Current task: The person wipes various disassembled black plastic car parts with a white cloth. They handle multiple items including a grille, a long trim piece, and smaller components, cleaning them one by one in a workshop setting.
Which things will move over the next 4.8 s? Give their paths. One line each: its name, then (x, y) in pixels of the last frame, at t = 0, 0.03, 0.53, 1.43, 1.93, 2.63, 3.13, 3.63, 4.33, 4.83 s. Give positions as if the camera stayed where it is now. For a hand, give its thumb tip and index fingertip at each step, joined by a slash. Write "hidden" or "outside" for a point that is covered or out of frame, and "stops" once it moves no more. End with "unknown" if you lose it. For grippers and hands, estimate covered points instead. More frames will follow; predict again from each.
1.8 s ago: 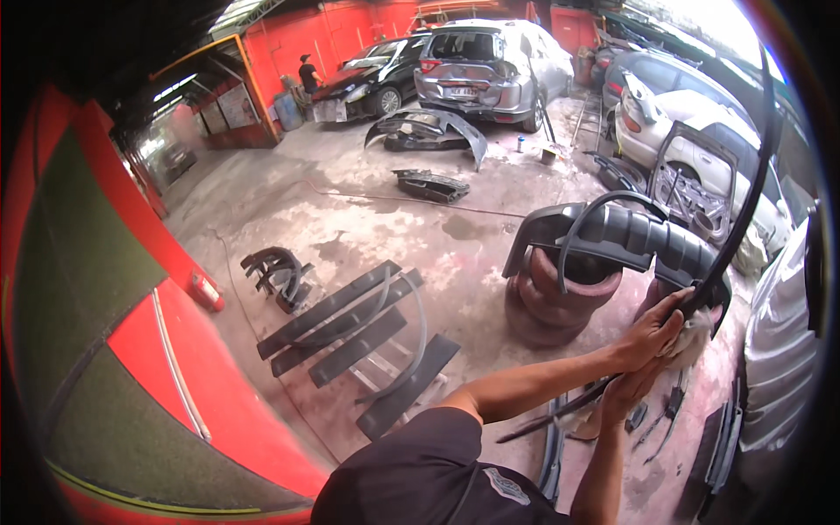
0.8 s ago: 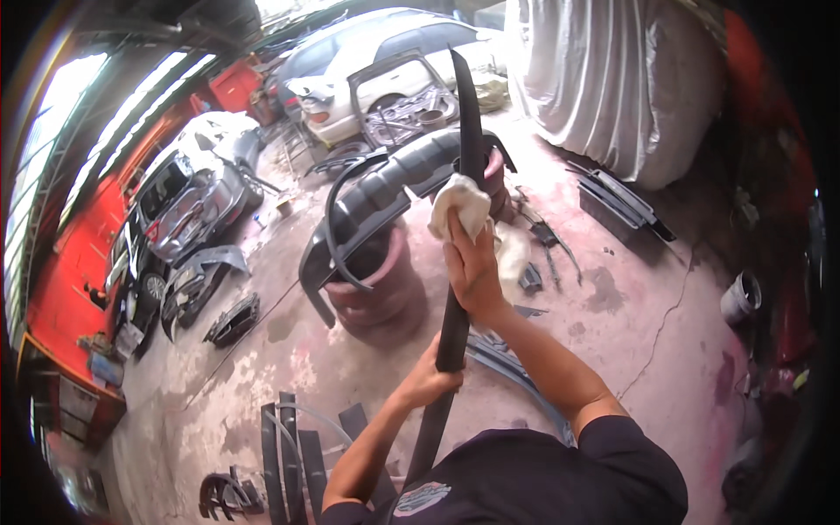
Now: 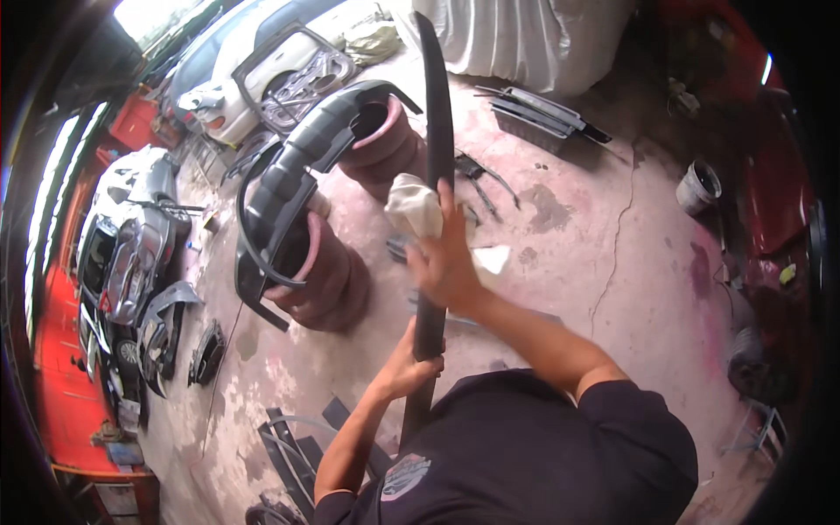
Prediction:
white cloth: (413, 207) (417, 195) (481, 100) (473, 60) (603, 122) (568, 86) (579, 35) outside outside outside
long curved black trim piece: (433, 262) (436, 271) (442, 235) (419, 42) (493, 33) (532, 90) (483, 33) (509, 10) (530, 8) (534, 22)
left hand: (439, 367)/(435, 324) (442, 364)/(438, 321) (433, 300)/(435, 272) (415, 66)/(440, 49) (474, 32)/(490, 34) (487, 59)/(496, 57) (517, 41)/(512, 38) (573, 52)/(566, 45) (592, 62)/(587, 55) (580, 57)/(571, 48)
right hand: (425, 194)/(428, 159) (428, 207)/(430, 170) (443, 118)/(480, 92) (456, 96)/(468, 63) (606, 137)/(598, 123) (575, 109)/(563, 84) (585, 46)/(581, 32) outside outside outside

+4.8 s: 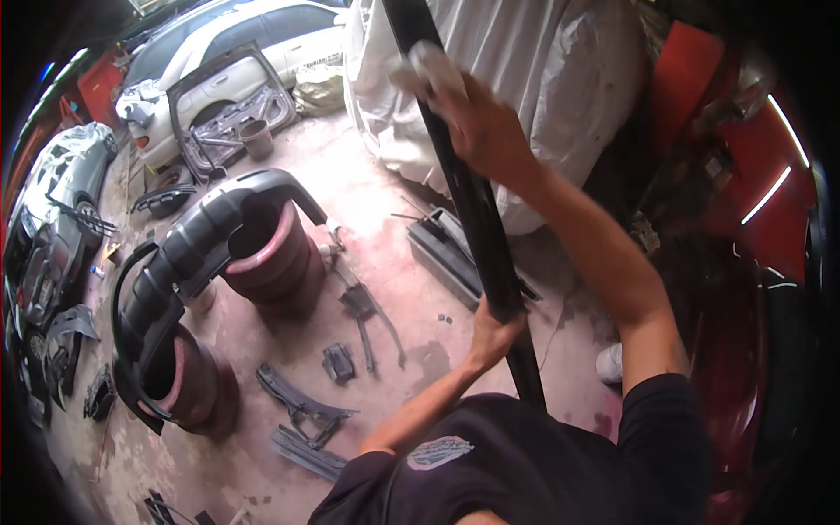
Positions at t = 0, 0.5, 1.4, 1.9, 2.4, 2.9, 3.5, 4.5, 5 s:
white cloth: (427, 72) (500, 198) outside (468, 218) (433, 254) (520, 438) (571, 440) (550, 333) (535, 321)
long curved black trim piece: (476, 217) (468, 203) (503, 206) (473, 264) (390, 220) (436, 370) (422, 335) (480, 261) (477, 262)
left hand: (521, 314)/(516, 288) (506, 285)/(490, 252) (553, 338)/(554, 310) (514, 318)/(512, 294) (370, 178)/(396, 196) (307, 198)/(331, 216) (351, 201)/(375, 213) (449, 233)/(446, 242) (449, 238)/(436, 238)
right hand: (444, 107)/(434, 77) (483, 213)/(480, 207) (330, 9)/outside (460, 257)/(478, 212) (421, 295)/(446, 253) (502, 453)/(511, 437) (562, 460)/(571, 449) (536, 351)/(541, 333) (526, 337)/(530, 321)

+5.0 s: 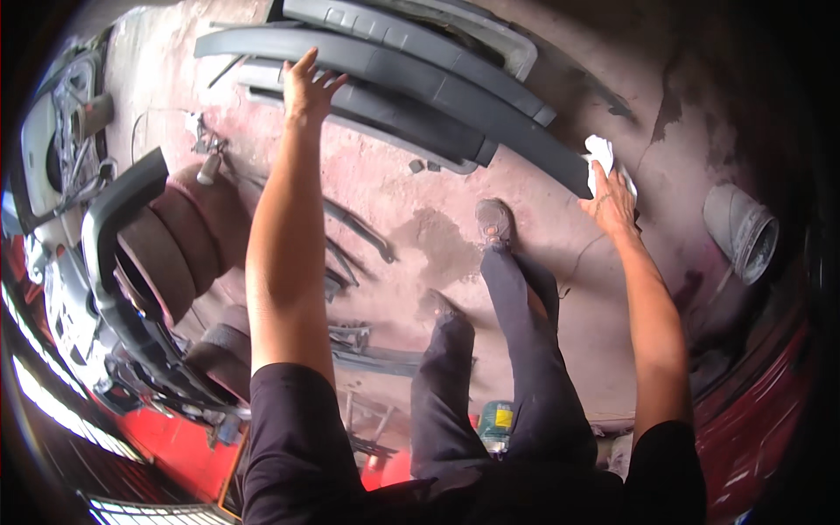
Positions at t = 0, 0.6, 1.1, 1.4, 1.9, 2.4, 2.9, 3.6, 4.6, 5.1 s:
white cloth: (606, 163) (692, 298) (526, 416) (472, 330) (449, 280) (375, 237) (363, 228) (405, 193) (490, 192) (444, 176)
long curved black trim piece: (413, 79) (438, 87) stops
small black square cap: (433, 167) (433, 167) (433, 167) (433, 167) (433, 167) hidden hidden hidden hidden (430, 215)
left hand: (314, 54)/(300, 58) (520, 416)/(519, 397) (491, 486)/(494, 484) (466, 314)/(468, 304) (423, 154)/(422, 149) (389, 210)/(399, 201) (365, 223)/(373, 214) (407, 201)/(413, 190) (454, 157)/(456, 152) (447, 185)/(450, 182)
right hand: (585, 202)/(595, 161) (692, 314)/(695, 295) (541, 453)/(532, 433) (464, 353)/(454, 336) (470, 297)/(457, 283) (392, 248)/(380, 234) (376, 239)/(371, 228) (413, 201)/(413, 190) (495, 197)/(502, 184) (453, 178)/(457, 169)

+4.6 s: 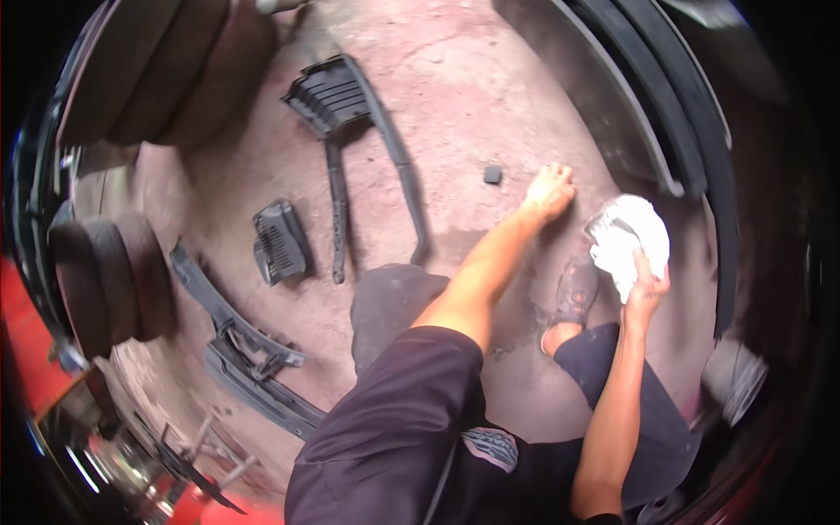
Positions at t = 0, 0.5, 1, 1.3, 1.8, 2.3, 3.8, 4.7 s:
white cloth: (627, 241) (582, 195) (634, 225) (620, 232) (532, 177) (573, 184) (549, 125) (519, 131)
small black square cap: hidden (575, 224) (509, 177) (509, 177) hidden hidden hidden hidden
black ribbed plastic cover panel: (328, 97) (328, 97) (328, 97) (327, 92) (298, 65) (506, 136) (483, 232) (430, 151)
left hand: (564, 193)/(563, 191) (572, 211)/(572, 210) (354, 97)/(327, 99) (314, 117)/(307, 119) (297, 100)/(281, 80) (470, 185)/(447, 140) (462, 215)/(443, 162) (433, 167)/(412, 138)
right hand: (638, 247)/(644, 238) (597, 202)/(604, 194) (652, 228)/(651, 215) (643, 238)/(641, 220) (553, 187)/(551, 164) (551, 146)/(545, 129) (477, 119)/(467, 88) (494, 193)/(491, 173)

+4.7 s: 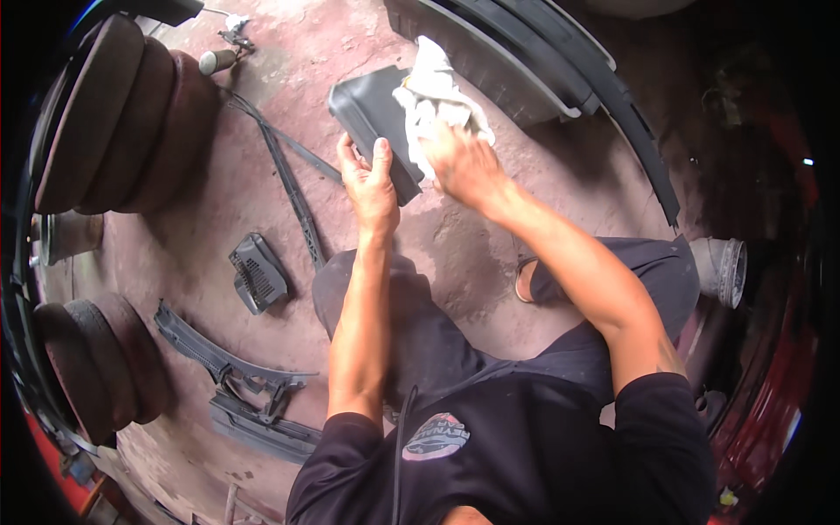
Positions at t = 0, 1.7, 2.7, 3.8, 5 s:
white cloth: (440, 105) (413, 108) (421, 101) (407, 163) (502, 212)
black ribbed plastic cover panel: (381, 125) (395, 163) (381, 137) (360, 122) (219, 193)
left hand: (383, 144)/(363, 129) (365, 139)/(391, 118) (386, 158)/(372, 134) (361, 151)/(339, 133) (229, 202)/(215, 208)
right hand: (434, 156)/(428, 142) (383, 139)/(377, 114) (444, 138)/(421, 97) (437, 188)/(414, 165) (517, 206)/(496, 191)

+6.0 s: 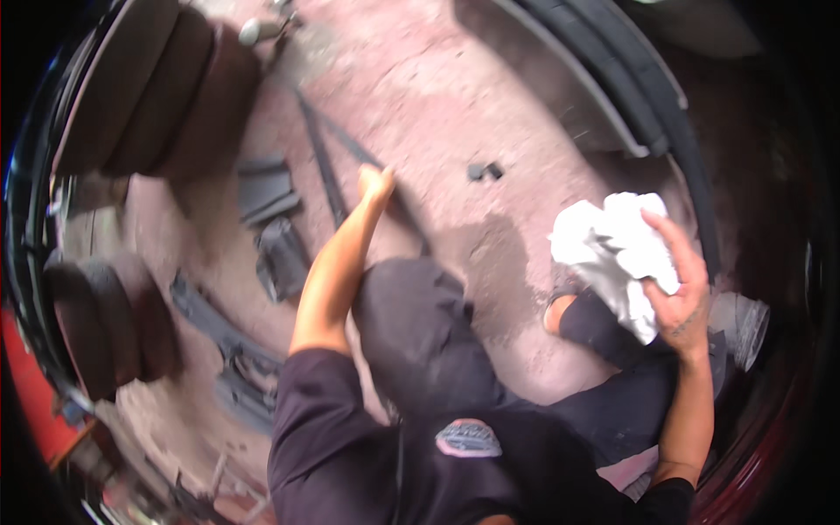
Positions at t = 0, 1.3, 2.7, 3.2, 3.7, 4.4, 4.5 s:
white cloth: (614, 252) (650, 115) (696, 124) (697, 131) (754, 176) (697, 232) (692, 217)
small black square cap: (475, 172) (475, 172) (475, 172) (475, 172) (475, 172) (571, 149) (594, 98)
small black square cap: (493, 171) (493, 171) (493, 171) (493, 171) (493, 171) (568, 166) (594, 117)
black wiper arm: (367, 160) (638, 198) (652, 46) (665, 59) hidden hidden hidden
left hand: (389, 171)/(373, 176) (596, 254)/(591, 211) (637, 29)/(611, 25) (636, 38)/(602, 15) (467, 181)/(457, 159) (568, 151)/(566, 144) (592, 106)/(591, 100)
right hand: (652, 282)/(649, 216) (665, 95)/(662, 93) (705, 128)/(702, 118) (708, 136)/(698, 118) (773, 180)/(771, 164) (703, 248)/(704, 220) (697, 237)/(703, 204)

